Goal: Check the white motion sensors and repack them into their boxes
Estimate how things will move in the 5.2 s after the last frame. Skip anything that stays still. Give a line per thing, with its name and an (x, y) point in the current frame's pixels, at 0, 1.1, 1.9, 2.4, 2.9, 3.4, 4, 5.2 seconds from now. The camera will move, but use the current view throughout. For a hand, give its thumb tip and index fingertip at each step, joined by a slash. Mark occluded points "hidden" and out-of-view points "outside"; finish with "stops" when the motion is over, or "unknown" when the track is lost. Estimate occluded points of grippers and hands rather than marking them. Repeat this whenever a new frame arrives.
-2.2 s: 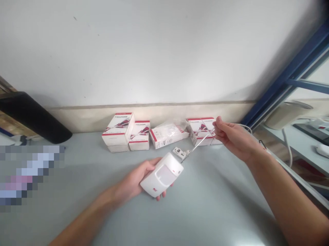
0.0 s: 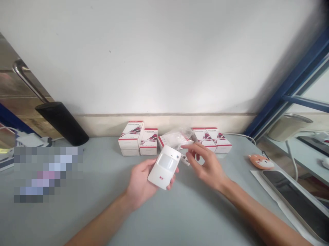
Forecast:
white motion sensor: (164, 167) (164, 169) (161, 165) (162, 163) (162, 164) (163, 163) (161, 158) (172, 160)
clear plastic bag: (178, 137) (178, 137) (178, 137) (178, 137) (178, 137) (180, 141) (172, 142) (176, 152)
left hand: (158, 158)/(173, 160) (156, 165)/(171, 154) (154, 159)/(170, 163) (155, 160)/(170, 152) (155, 158)/(172, 151) (159, 155)/(163, 141) (158, 151)/(160, 143) (168, 165)/(169, 149)
right hand: (188, 154)/(182, 149) (181, 150)/(175, 143) (179, 150)/(176, 135) (183, 144)/(179, 143) (183, 147)/(177, 142) (178, 151)/(171, 147) (176, 153)/(171, 146) (173, 172)/(177, 167)

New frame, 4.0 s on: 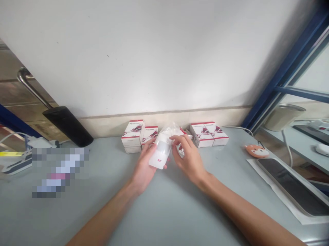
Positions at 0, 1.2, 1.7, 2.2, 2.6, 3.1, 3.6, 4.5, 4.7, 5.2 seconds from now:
white motion sensor: (161, 152) (172, 153) (172, 153) (171, 156) (152, 147) (153, 147) (156, 148) (168, 157) stops
clear plastic bag: (170, 136) (174, 145) (174, 149) (171, 154) (152, 147) (155, 147) (157, 148) (168, 155) (167, 157) (167, 158)
left hand: (158, 146)/(160, 139) (168, 158)/(168, 144) (173, 164)/(170, 148) (176, 172)/(172, 152) (145, 137)/(150, 132) (146, 138)/(152, 136) (151, 140)/(155, 133) (170, 164)/(170, 148) (167, 162)/(168, 147) (165, 164)/(168, 145)
right hand: (175, 147)/(169, 140) (173, 164)/(177, 160) (176, 166)/(173, 158) (175, 170)/(172, 164) (174, 147)/(180, 152) (177, 144)/(177, 145) (176, 144)/(172, 136) (170, 153)/(173, 144) (169, 155)/(169, 147) (169, 154)/(169, 150)

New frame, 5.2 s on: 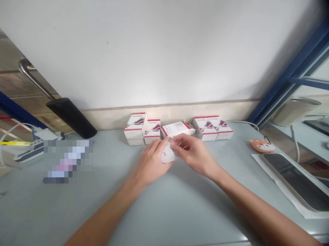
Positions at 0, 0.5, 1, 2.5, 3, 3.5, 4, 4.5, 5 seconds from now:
white motion sensor: (169, 152) (171, 152) (172, 138) (213, 109) (176, 122) (164, 127) (165, 130) (170, 132) (167, 140)
clear plastic bag: (169, 150) (172, 151) (172, 138) (214, 106) (176, 119) (164, 124) (165, 128) (171, 129) (168, 137)
red and white sensor box: (176, 129) (176, 129) (176, 129) (191, 128) (178, 148) (162, 151) (165, 155) (168, 158) (167, 155)
left hand: (167, 157)/(170, 138) (175, 150)/(176, 146) (163, 146)/(164, 129) (191, 134)/(187, 120) (183, 147)/(164, 124) (179, 149)/(151, 128) unknown
right hand: (171, 146)/(171, 143) (183, 138)/(179, 141) (190, 130)/(188, 124) (210, 115)/(212, 103) (182, 137)/(178, 135) (173, 150)/(164, 136) (183, 150)/(168, 141) (181, 149)/(184, 116) (176, 150)/(167, 148)

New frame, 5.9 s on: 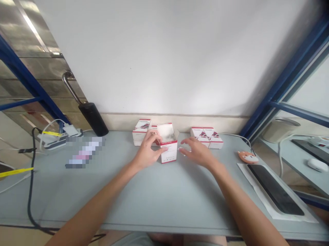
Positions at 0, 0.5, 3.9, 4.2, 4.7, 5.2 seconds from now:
red and white sensor box: (168, 148) (167, 148) (170, 148) (172, 151) (172, 152) (170, 156)
white mounting plate: hidden (187, 129) (174, 156) hidden hidden hidden
left hand: (166, 147)/(161, 145) (164, 155)/(160, 143) unknown
right hand: (182, 146)/(182, 144) (185, 132)/(185, 128) (184, 154)/(184, 139) (180, 159)/(175, 150) (183, 155)/(181, 152) (176, 163)/(175, 150)

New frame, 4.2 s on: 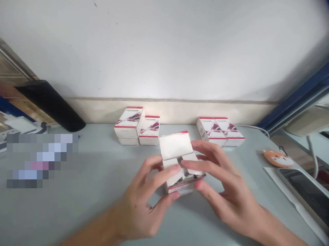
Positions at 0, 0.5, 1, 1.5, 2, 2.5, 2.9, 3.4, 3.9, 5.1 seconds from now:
red and white sensor box: (182, 174) (185, 188) (182, 196) (177, 131) (142, 124) (148, 121) stops
red and white sensor box: (211, 131) (211, 131) (211, 131) (211, 131) (211, 131) (211, 131) (196, 133) (185, 148) (200, 168) (181, 164)
left hand: (169, 190)/(175, 169) (170, 186)/(171, 166) (163, 170)/(161, 157) (137, 142)/(131, 129) (131, 135)/(120, 121) (138, 145)/(138, 127) (185, 169)/(190, 162) (197, 155)/(177, 121) (189, 183)/(203, 172) (188, 175)/(183, 160)
right hand: (196, 182)/(186, 168) (202, 176)/(199, 173) (187, 186)/(185, 164) (180, 151)/(183, 129) (146, 135)/(140, 126) (195, 130)/(197, 121) (200, 144)/(198, 132) (201, 155)/(189, 135) (220, 138)/(210, 157) (210, 162)/(190, 157)

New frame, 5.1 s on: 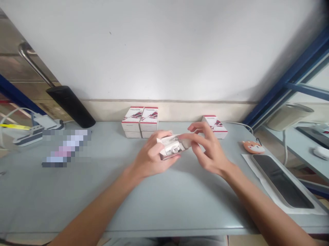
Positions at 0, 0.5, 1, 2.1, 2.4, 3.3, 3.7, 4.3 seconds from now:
red and white sensor box: (172, 147) (171, 147) (172, 142) (165, 144) stops
white mounting plate: (174, 148) (197, 121) hidden (186, 139) (185, 139) (187, 130) (180, 136) (182, 144)
left hand: (177, 155)/(173, 142) (177, 155)/(174, 140) (172, 147)/(167, 155) (161, 140)/(158, 135) (150, 155)/(153, 157) unknown
right hand: (192, 144)/(177, 140) (197, 127)/(197, 127) (195, 133)/(191, 131) (196, 135)/(194, 135) (187, 140)/(185, 138) (189, 136)/(189, 133) (184, 140)/(184, 139) (196, 133)/(194, 130)

